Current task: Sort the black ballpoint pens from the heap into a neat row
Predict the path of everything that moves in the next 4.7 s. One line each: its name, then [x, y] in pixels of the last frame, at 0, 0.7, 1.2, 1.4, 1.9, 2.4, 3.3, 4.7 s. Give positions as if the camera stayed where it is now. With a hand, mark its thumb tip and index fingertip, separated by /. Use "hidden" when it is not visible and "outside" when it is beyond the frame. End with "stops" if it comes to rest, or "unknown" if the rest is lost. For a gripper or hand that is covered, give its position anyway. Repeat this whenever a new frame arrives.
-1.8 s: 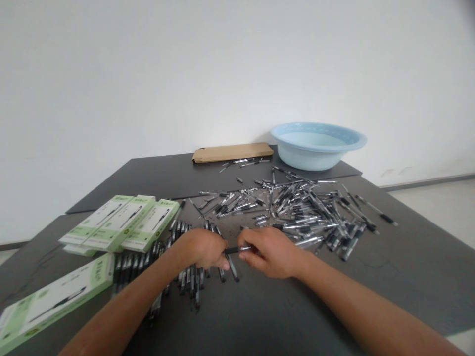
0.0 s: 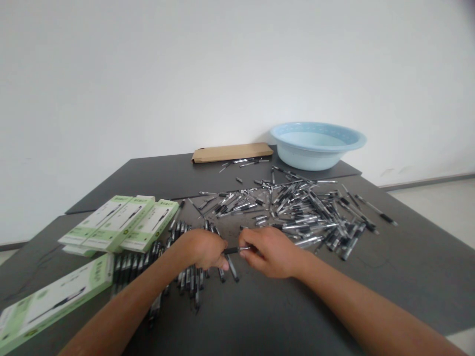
black ballpoint pen: [230, 250] [230, 250] [229, 250] [229, 249] [229, 249] [229, 249] [228, 249] [217, 243]
right hand: [244, 255]/[245, 252] [245, 254]/[244, 251] [243, 254]/[244, 251] [243, 253]/[244, 251] [243, 255]/[242, 250] [241, 252]/[244, 253] [239, 255]/[240, 250] [252, 239]/[242, 234]

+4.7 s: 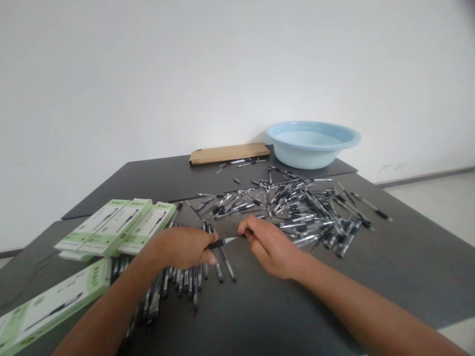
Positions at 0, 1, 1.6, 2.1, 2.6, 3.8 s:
right hand: [249, 239]/[239, 235] [247, 235]/[242, 233] [245, 240]/[239, 237] [241, 246]/[234, 243] [239, 249]/[237, 244] [237, 250]/[235, 249]

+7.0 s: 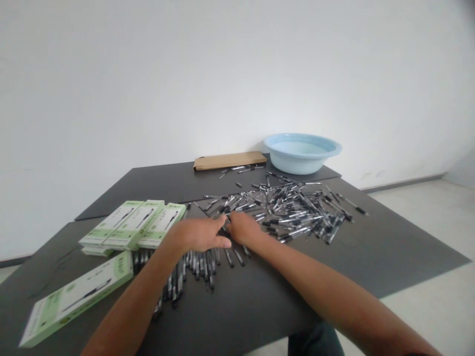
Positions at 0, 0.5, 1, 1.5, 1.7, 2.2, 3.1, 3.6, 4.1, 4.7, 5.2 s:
black ballpoint pen: [259, 229] [259, 229] [259, 229] [259, 229] [259, 229] [256, 229] [251, 219] [243, 219] [228, 230] stops
left hand: [227, 243]/[222, 215] [229, 248]/[226, 221] [227, 248]/[226, 224] [227, 246]/[227, 221] [226, 245]/[226, 221] [229, 251]/[229, 230] [233, 251]/[231, 230] unknown
right hand: [230, 224]/[231, 222] [225, 239]/[227, 230] [213, 245]/[210, 244] [223, 247]/[221, 238] [246, 215]/[246, 217] [253, 229]/[250, 225] [250, 211]/[251, 207] [233, 230]/[239, 224] [248, 212]/[243, 208] [262, 208]/[260, 208] [265, 207]/[264, 210]

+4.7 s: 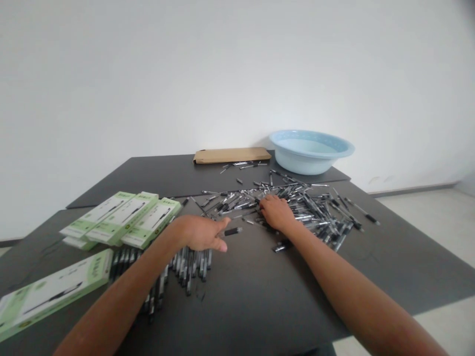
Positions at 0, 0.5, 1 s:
right hand: [263, 209]/[261, 208] [266, 208]/[265, 210] [276, 201]/[275, 203]

